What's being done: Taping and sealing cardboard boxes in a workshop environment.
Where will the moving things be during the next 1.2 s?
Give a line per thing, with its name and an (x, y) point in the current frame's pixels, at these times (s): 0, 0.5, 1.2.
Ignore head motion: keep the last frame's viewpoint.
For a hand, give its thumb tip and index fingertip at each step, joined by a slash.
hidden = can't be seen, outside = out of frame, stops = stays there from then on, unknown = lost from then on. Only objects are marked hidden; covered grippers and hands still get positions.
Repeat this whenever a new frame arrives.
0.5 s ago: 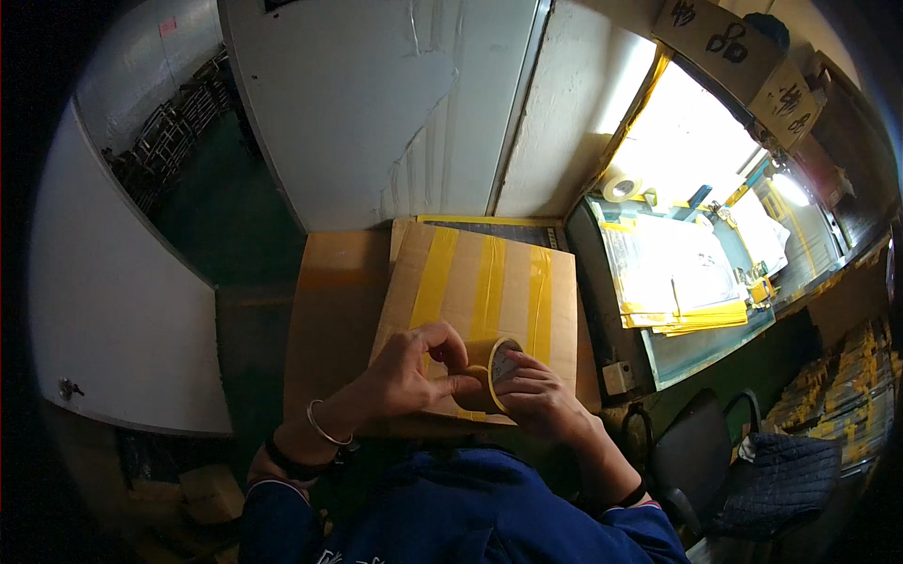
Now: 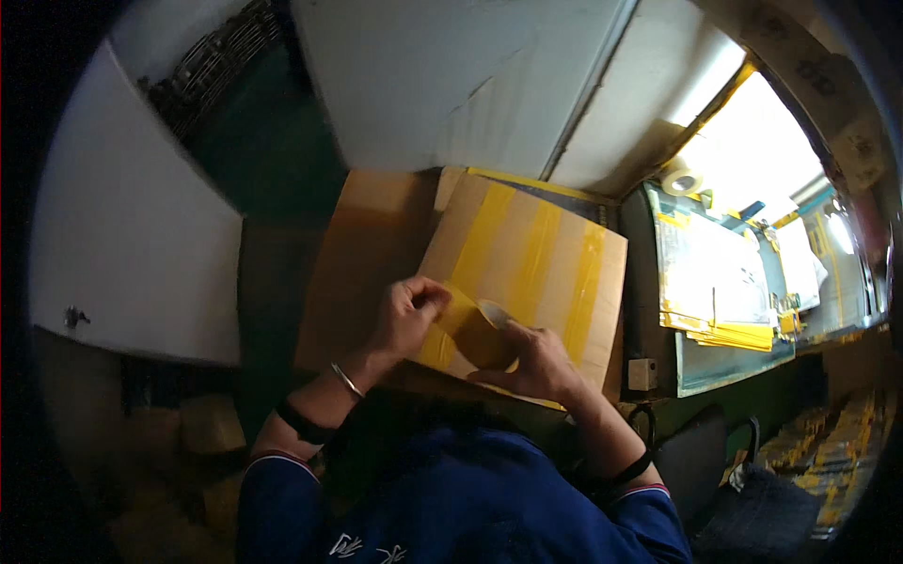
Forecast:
yellow packing tape roll: (488, 336) (615, 375) (610, 384)
left hand: (443, 298)/(447, 297) (344, 307)/(345, 309) (345, 303)/(347, 307)
right hand: (487, 380)/(495, 336) (602, 386)/(615, 370) (595, 393)/(614, 384)

